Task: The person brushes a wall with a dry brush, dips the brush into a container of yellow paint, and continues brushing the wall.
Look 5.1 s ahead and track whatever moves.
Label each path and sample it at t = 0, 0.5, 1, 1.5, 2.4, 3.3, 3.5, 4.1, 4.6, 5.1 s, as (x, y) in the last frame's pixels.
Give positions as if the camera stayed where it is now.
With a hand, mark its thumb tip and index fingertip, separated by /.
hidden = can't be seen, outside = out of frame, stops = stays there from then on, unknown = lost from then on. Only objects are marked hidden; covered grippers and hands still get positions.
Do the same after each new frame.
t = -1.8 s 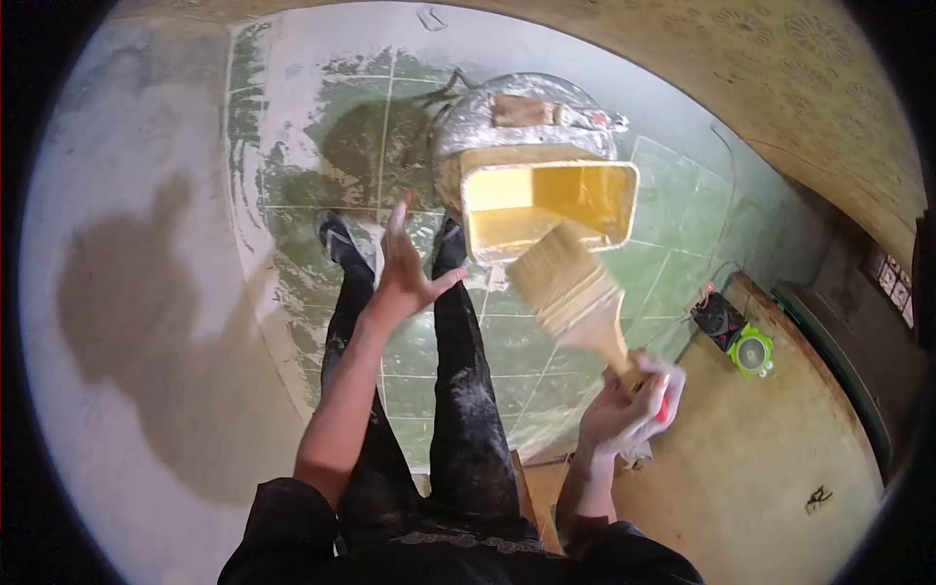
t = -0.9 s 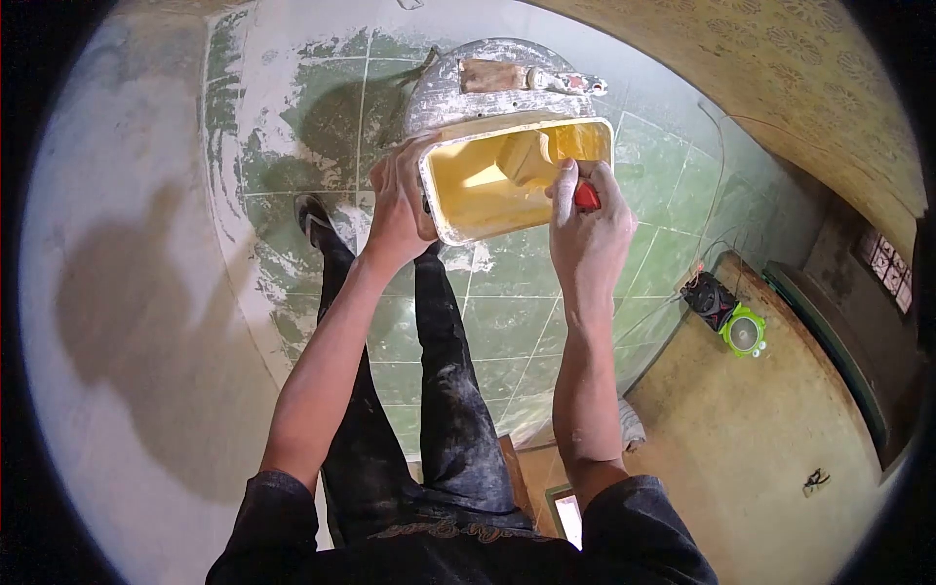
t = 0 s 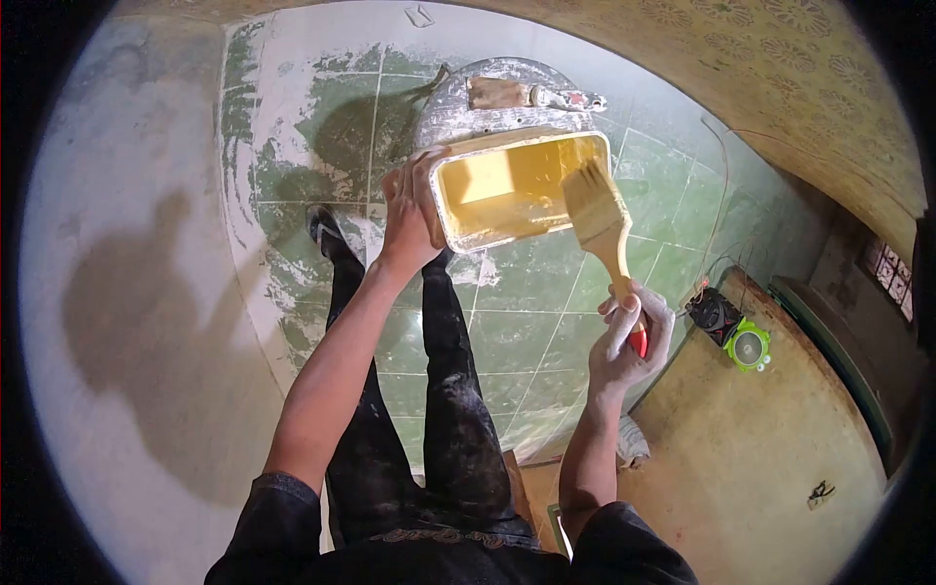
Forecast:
wooden paintbrush with red handle tip: (605, 241) (597, 235) (574, 241) (558, 241) (606, 245) (229, 135) (226, 113) (224, 106) (222, 96) (224, 93)
rectangular yellow paint container: (519, 189) (520, 187) (522, 188) (522, 186) (526, 187) (468, 181) stops
left hand: (465, 206)/(445, 151) (461, 202)/(447, 153) (460, 207)/(445, 154) (456, 203)/(445, 156) (465, 211)/(447, 155) (293, 268)/(293, 252) (290, 270)/(293, 258) (290, 270)/(290, 253) (288, 273)/(291, 257) (281, 265)/(286, 251)
right hand: (627, 291)/(631, 283) (617, 279)/(619, 275) (605, 283)/(604, 279) (593, 273)/(596, 272) (653, 295)/(643, 289) (239, 133)/(241, 135) (234, 114)/(235, 114) (230, 109)/(231, 108) (227, 97)/(229, 97) (230, 92)/(232, 92)

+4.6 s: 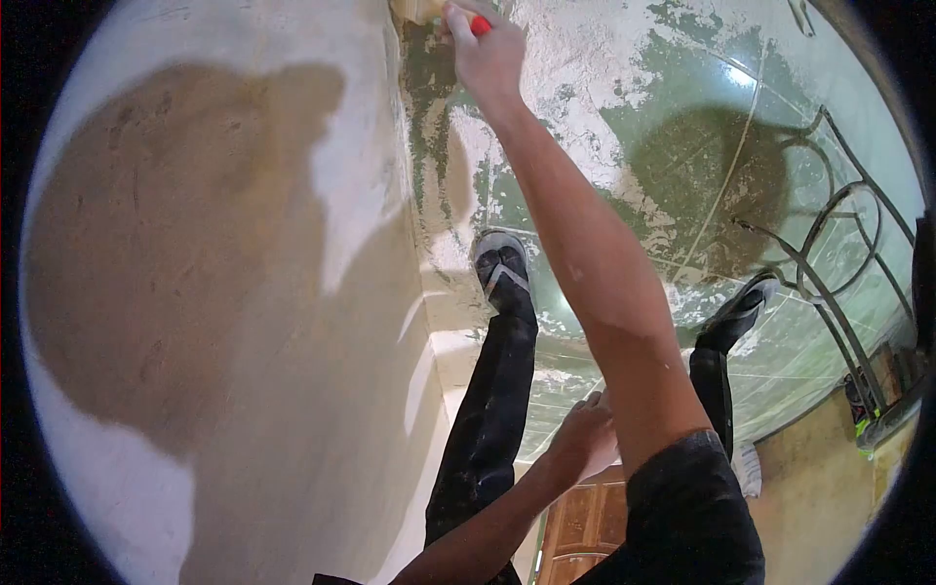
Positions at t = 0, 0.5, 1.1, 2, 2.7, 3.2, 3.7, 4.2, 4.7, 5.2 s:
wooden paintbrush with red handle tip: (431, 9) (434, 4) (414, 82) (417, 164) (435, 186) (427, 172) (423, 194) (423, 191) (417, 154) (416, 121)
left hand: (620, 435)/(623, 404) (620, 433)/(624, 402) (632, 435)/(630, 415) (613, 438)/(621, 429) (599, 454)/(606, 439) (598, 459)/(605, 442) (600, 457)/(607, 448) (609, 452)/(612, 441) (611, 459)/(614, 438) (614, 453)/(620, 437)
right hand: (450, 12)/(448, 14) (457, 1)/(455, 4) (441, 81)/(442, 77) (432, 172)/(436, 166) (451, 202)/(453, 191) (447, 183)/(449, 172) (447, 201)/(444, 194) (444, 195)/(442, 184) (434, 150)/(437, 138) (436, 126)/(434, 115)

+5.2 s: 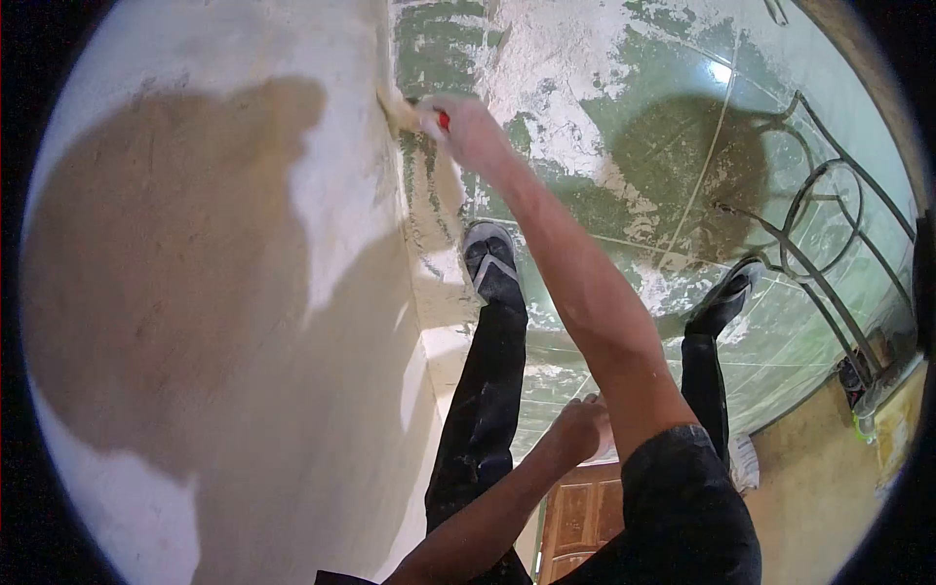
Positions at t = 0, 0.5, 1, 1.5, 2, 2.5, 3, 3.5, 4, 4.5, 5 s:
wooden paintbrush with red handle tip: (407, 113) (401, 78) (405, 93) (412, 184) (413, 159) (416, 218) (425, 251) (440, 273) (765, 514) hidden hidden
left hand: (609, 433)/(615, 418) (617, 424)/(620, 409) (611, 423)/(611, 412) (596, 428)/(601, 421) (593, 431)/(600, 424) (587, 439)/(591, 430) (585, 445)/(587, 429) (587, 443)/(586, 424) (668, 433)/(663, 412) (846, 511)/(848, 494) unknown
right hand: (426, 117)/(424, 107) (414, 83)/(418, 71) (423, 104)/(426, 91) (433, 204)/(434, 192) (433, 167)/(436, 153) (433, 226)/(432, 214) (440, 259)/(439, 247) (457, 281)/(457, 271) (782, 527)/(781, 515) unknown

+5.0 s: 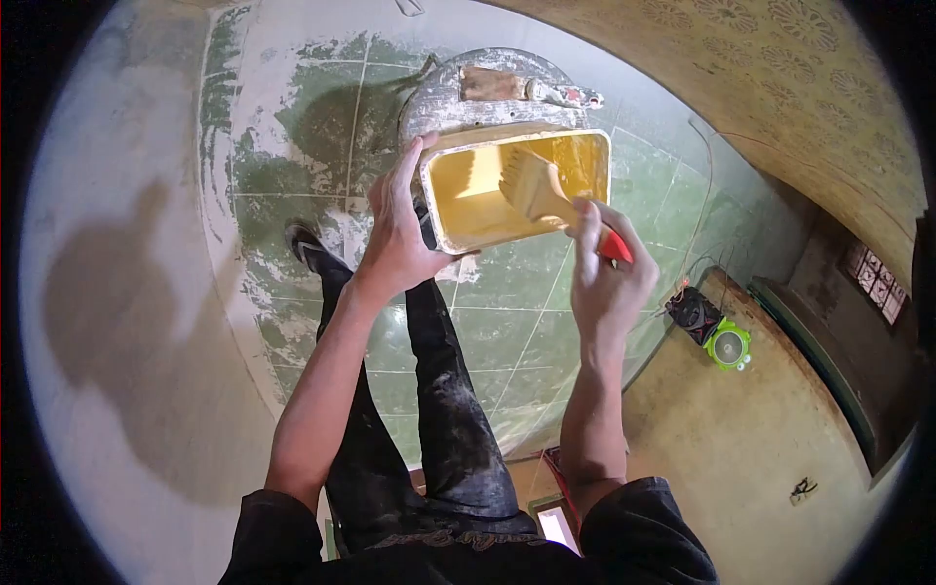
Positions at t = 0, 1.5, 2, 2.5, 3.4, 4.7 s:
wooden paintbrush with red handle tip: (551, 202) (595, 213) (595, 230) (589, 253) (210, 221) (207, 228)
left hand: (477, 246)/(417, 137) (473, 226)/(421, 132) (473, 227)/(422, 138) (466, 238)/(417, 144) (290, 332)/(286, 315) (287, 347)/(290, 339)
right hand: (590, 211)/(586, 211) (655, 233)/(637, 226) (654, 260)/(637, 247) (645, 304)/(630, 286) (221, 223)/(222, 220) (213, 228)/(215, 225)

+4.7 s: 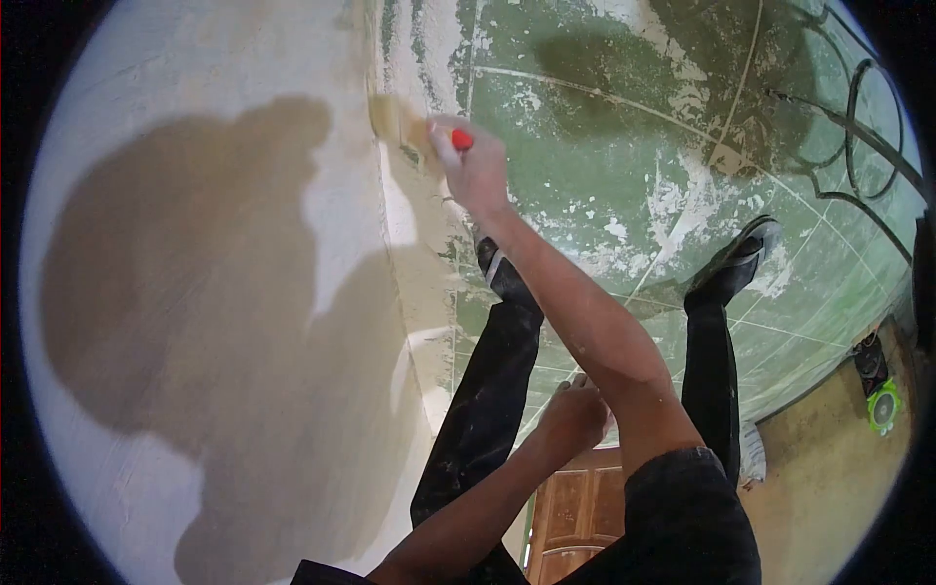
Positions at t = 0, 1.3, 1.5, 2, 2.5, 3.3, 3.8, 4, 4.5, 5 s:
wooden paintbrush with red handle tip: (411, 127) (394, 138) (411, 140) (403, 150) (396, 157) (433, 266) (456, 233) (418, 198) (403, 214) (396, 229)
left hand: (602, 417)/(601, 395) (611, 418)/(605, 405) (601, 415)/(602, 407) (595, 425)/(599, 420) (596, 424)/(603, 416) (610, 426)/(617, 415) (597, 439)/(596, 422) (598, 435)/(603, 421) (592, 443)/(595, 427) (591, 445)/(594, 428)
right hand: (432, 126)/(433, 123) (410, 137)/(414, 132) (431, 140)/(429, 135) (418, 170)/(424, 159) (411, 163)/(416, 152) (452, 264)/(452, 256) (480, 238)/(476, 225) (439, 207)/(437, 195) (419, 221)/(418, 208) (413, 240)/(412, 227)

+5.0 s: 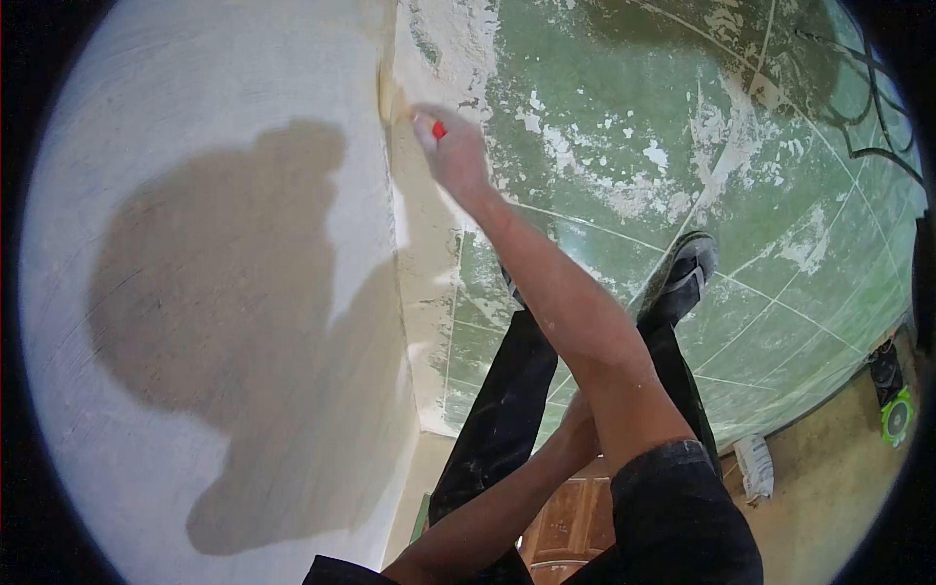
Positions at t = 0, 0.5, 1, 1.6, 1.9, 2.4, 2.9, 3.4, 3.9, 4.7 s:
wooden paintbrush with red handle tip: (401, 107) (402, 144) (402, 152) (407, 130) (407, 193) (413, 166) (409, 158) (415, 215) (747, 422) hidden
left hand: (632, 422)/(637, 399) (644, 412)/(646, 386) (642, 411)/(645, 386) (636, 412)/(641, 388) (638, 413)/(642, 389) (638, 415)/(643, 391) (635, 405)/(637, 392) (645, 405)/(652, 389) (639, 520)/(638, 503) unknown
right hand: (420, 119)/(421, 109) (423, 142)/(422, 137) (413, 154)/(416, 145) (423, 158)/(425, 148) (419, 203)/(421, 191) (428, 180)/(432, 168) (421, 166)/(425, 155) (432, 223)/(434, 211) (799, 430)/(772, 430) unknown

